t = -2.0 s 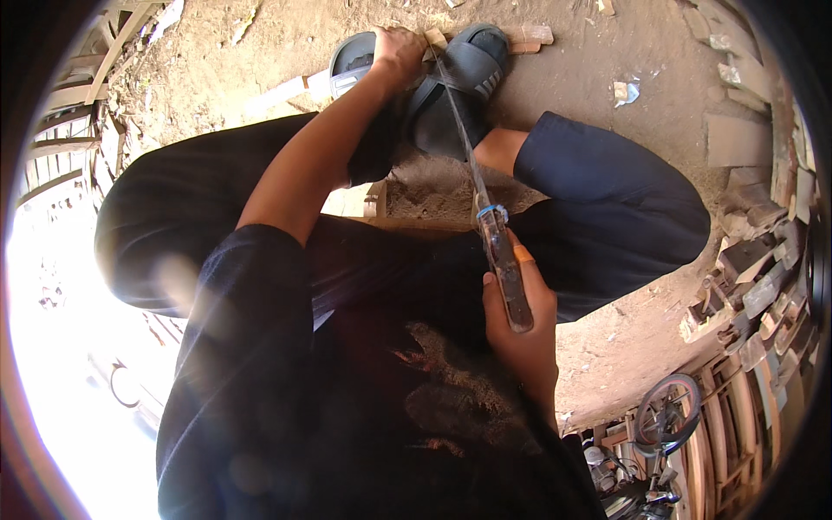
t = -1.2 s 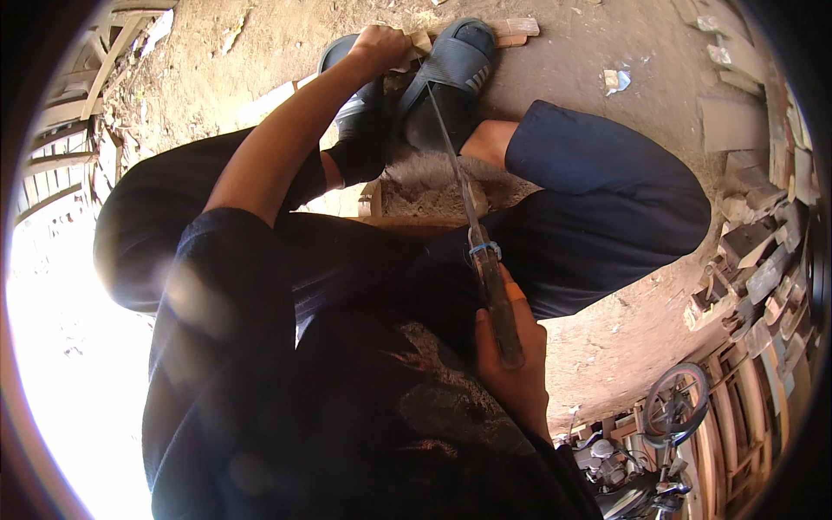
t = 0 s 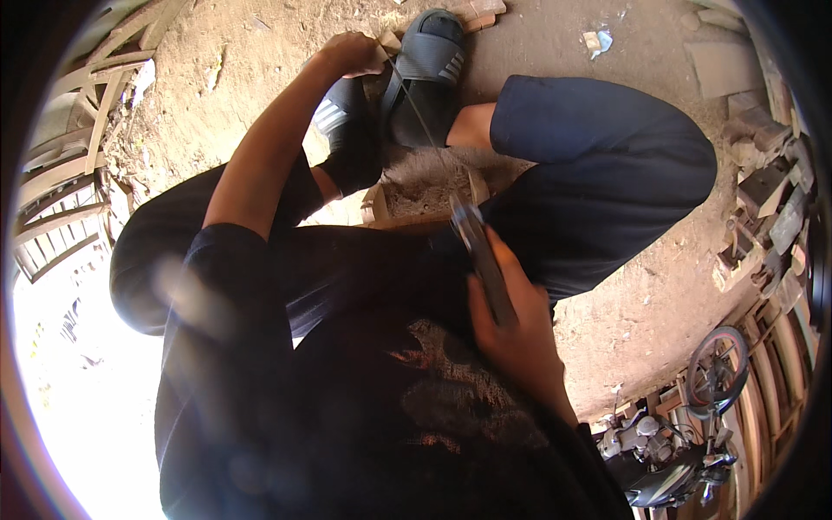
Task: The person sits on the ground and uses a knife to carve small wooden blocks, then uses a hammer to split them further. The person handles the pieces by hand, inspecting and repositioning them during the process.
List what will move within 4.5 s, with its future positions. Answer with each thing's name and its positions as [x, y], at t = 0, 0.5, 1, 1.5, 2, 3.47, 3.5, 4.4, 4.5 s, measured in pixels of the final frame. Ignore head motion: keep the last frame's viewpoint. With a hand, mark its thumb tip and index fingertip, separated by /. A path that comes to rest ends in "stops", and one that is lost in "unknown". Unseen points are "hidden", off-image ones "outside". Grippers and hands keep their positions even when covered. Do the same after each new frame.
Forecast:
hand saw: [451, 182] [452, 166] [461, 191] [443, 151] [464, 179] [459, 162] [456, 160] [467, 174] [470, 175]
left hand: [371, 62]/[362, 59] [372, 60]/[360, 54] [372, 54]/[357, 48] [377, 61]/[363, 52] [375, 56]/[358, 46] [377, 59]/[372, 36] [375, 59]/[372, 35] [380, 61]/[397, 28] [385, 65]/[395, 34]
right hand: [481, 284]/[487, 235] [478, 260]/[489, 206] [484, 287]/[495, 236] [474, 260]/[478, 213] [496, 275]/[498, 227] [496, 249]/[501, 205] [493, 248]/[500, 202] [499, 272]/[509, 221] [501, 273]/[513, 221]

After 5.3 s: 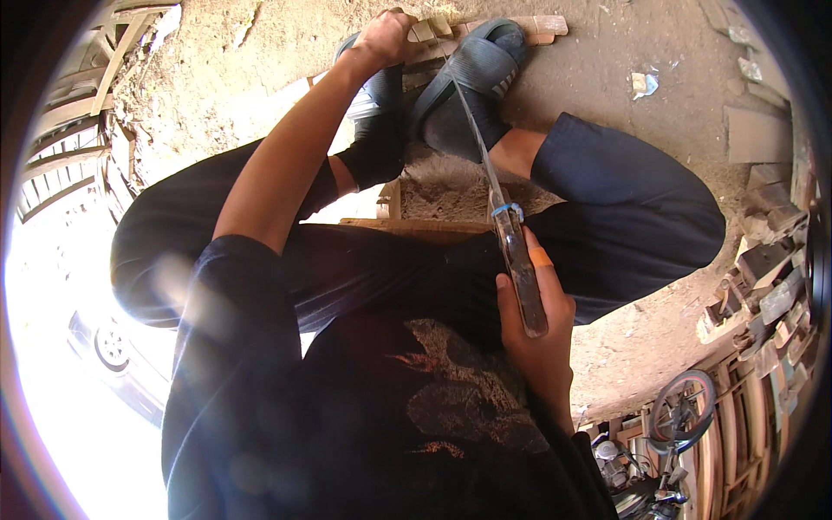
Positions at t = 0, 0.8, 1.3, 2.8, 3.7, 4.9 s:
hand saw: [494, 182] [494, 218] [511, 214] [589, 14] [589, 34] [589, 34]
short scored wooden block: [428, 30] [431, 35] [435, 35] [378, 1] [471, 22] outside
left hand: [424, 43]/[416, 23] [430, 55]/[418, 33] [430, 51]/[422, 34] [362, 53]/outside [464, 68]/outside unknown
right hand: [507, 277]/[530, 227] [505, 311]/[528, 263] [520, 314]/[547, 259] [572, 78]/[589, 45] outside [684, 46]/outside

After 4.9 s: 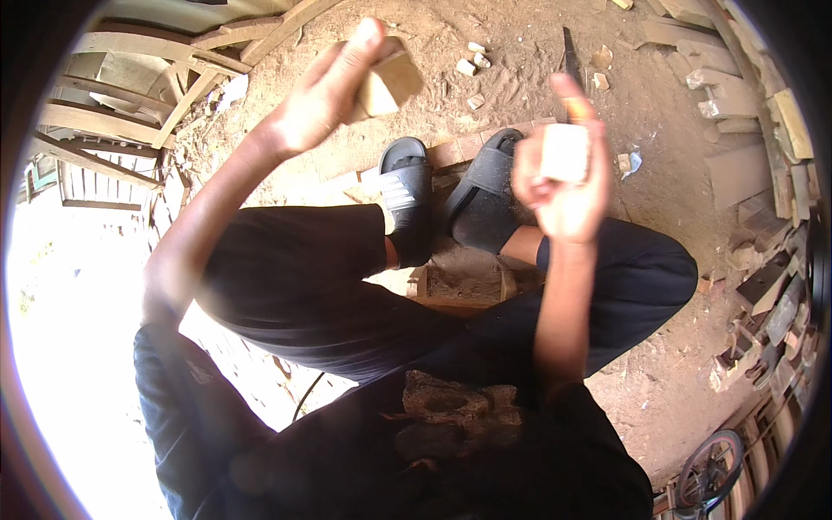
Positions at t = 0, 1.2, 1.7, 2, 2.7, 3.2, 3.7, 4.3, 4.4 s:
short scored wooden block: [386, 83] [433, 111] [437, 94] [424, 117] [467, 134] [489, 76] stops
small wooden cube: [564, 152] [507, 154] [521, 103] [551, 52] [551, 52] [551, 52] [551, 56] hidden hidden
long scored pale wooden block: hidden [335, 182] [335, 182] [335, 182] [335, 182] [335, 182] [302, 142] [233, 89] [261, 65]
left hand: [373, 20]/[402, 64] [444, 72]/[462, 108] [444, 127]/[419, 73] [421, 134]/[425, 96] [382, 161]/[380, 133] [309, 179]/[303, 172] [338, 198]/[337, 185] [309, 112]/[325, 109] [315, 73]/[341, 72]
right hand: [603, 124]/[549, 76] [515, 131]/[489, 139] [552, 125]/[520, 109] [486, 136]/[457, 125] [487, 135]/[483, 136] [563, 86]/[576, 66] [550, 72]/[562, 54] [482, 56]/[480, 47] [442, 62]/[438, 48]

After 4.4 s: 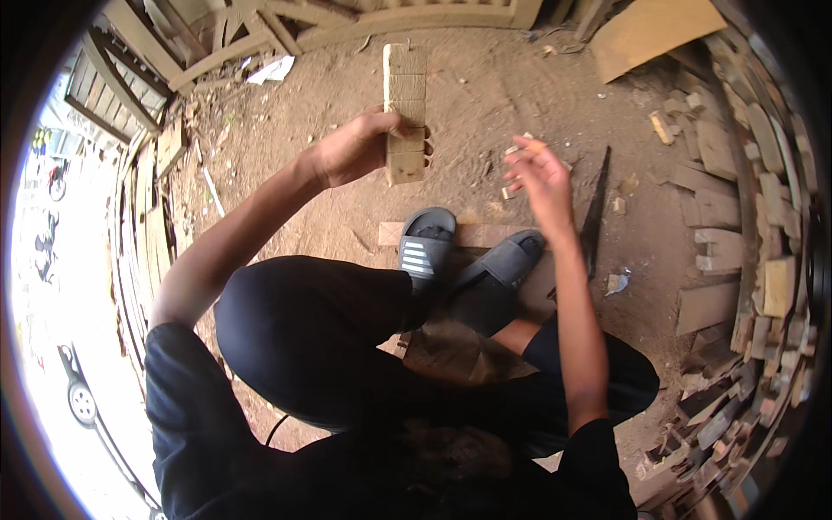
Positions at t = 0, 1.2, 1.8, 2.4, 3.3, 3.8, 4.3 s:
long scored pale wooden block: [404, 114] [604, 252] [607, 257] [609, 267] [579, 300] [607, 291] [602, 278]
left hand: [406, 124]/[426, 131] [548, 148]/[575, 198] [561, 163]/[578, 210] [572, 175]/[581, 224] [586, 248]/[567, 271] [542, 288]/[570, 227] [564, 284]/[587, 241]
right hand: [515, 161]/[513, 142] [564, 298]/[582, 252] [558, 303]/[571, 273] [536, 305]/[555, 263] [644, 265]/[628, 235] [638, 281]/[624, 235] [636, 258]/[605, 253]

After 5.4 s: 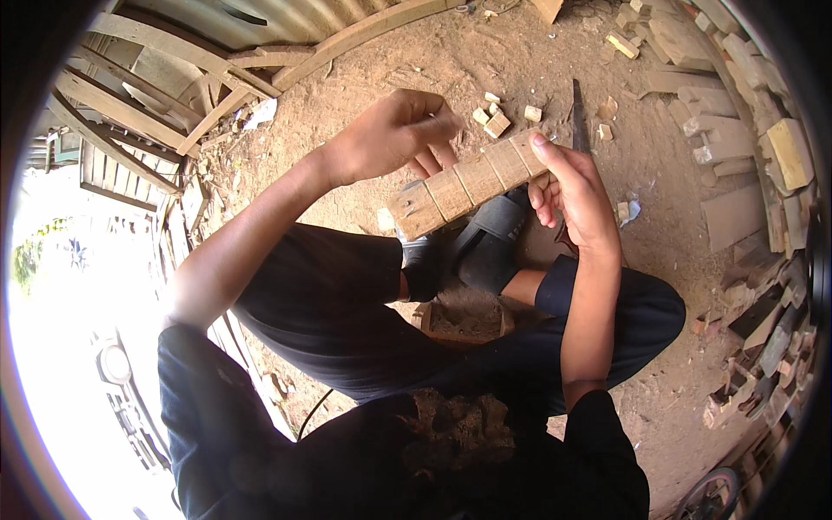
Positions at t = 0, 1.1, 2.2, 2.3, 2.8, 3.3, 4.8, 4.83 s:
long scored pale wooden block: [468, 185] [478, 107] [459, 101] [453, 94] [409, 172] [446, 177] [474, 189] [473, 187]
left hand: [461, 119]/[450, 145] [420, 79]/[441, 87] [483, 132]/[472, 95] [489, 131]/[477, 106] [406, 175]/[421, 170] [444, 200]/[440, 174] [475, 158]/[501, 183] [475, 159]/[498, 185]
right hand: [535, 137]/[525, 169] [555, 119]/[523, 134] [497, 143]/[451, 153] [487, 154]/[432, 173] [682, 358]/[679, 344] [570, 270]/[582, 275] [543, 262]/[543, 252] [542, 262]/[543, 252]

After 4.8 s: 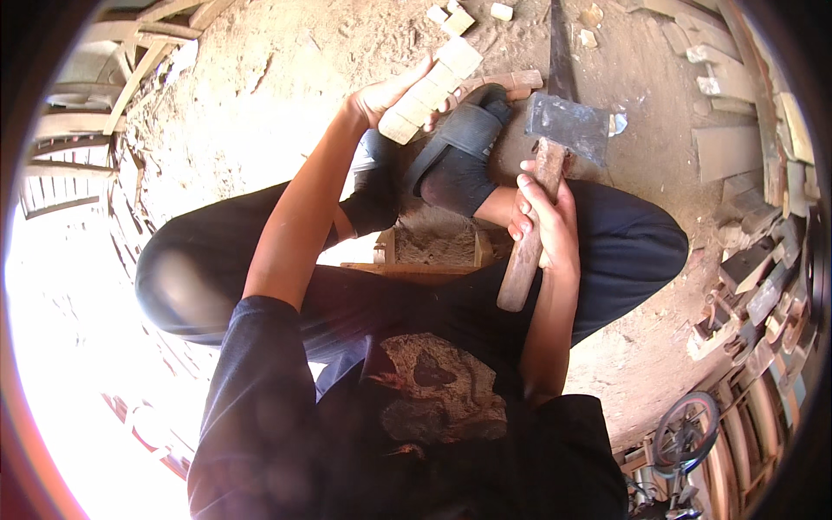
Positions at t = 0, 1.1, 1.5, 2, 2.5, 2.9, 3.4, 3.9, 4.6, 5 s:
long scored pale wooden block: [430, 90] [401, 92] [400, 93] [395, 91] [393, 91] [389, 93] [387, 91] [389, 94] [402, 80] [455, 58]
wooden-handled hatchet (hammer): [549, 172] [487, 119] [459, 100] [452, 108] [462, 100] [453, 100] [450, 106] [454, 103] [498, 104] [507, 100]
left hand: [431, 56]/[461, 86] [414, 110]/[393, 94] [415, 112]/[400, 90] [414, 108]/[401, 90] [411, 112]/[397, 92] [409, 111]/[395, 93] [406, 113]/[395, 93] [405, 111]/[392, 94] [415, 102]/[396, 87] [462, 84]/[452, 50]
right hand: [525, 178]/[524, 165] [474, 125]/[492, 119] [448, 109]/[466, 104] [450, 115]/[464, 108] [455, 113]/[470, 102] [451, 116]/[464, 105] [453, 121]/[466, 107] [452, 118]/[464, 99] [480, 108]/[487, 106] [491, 99]/[495, 104]

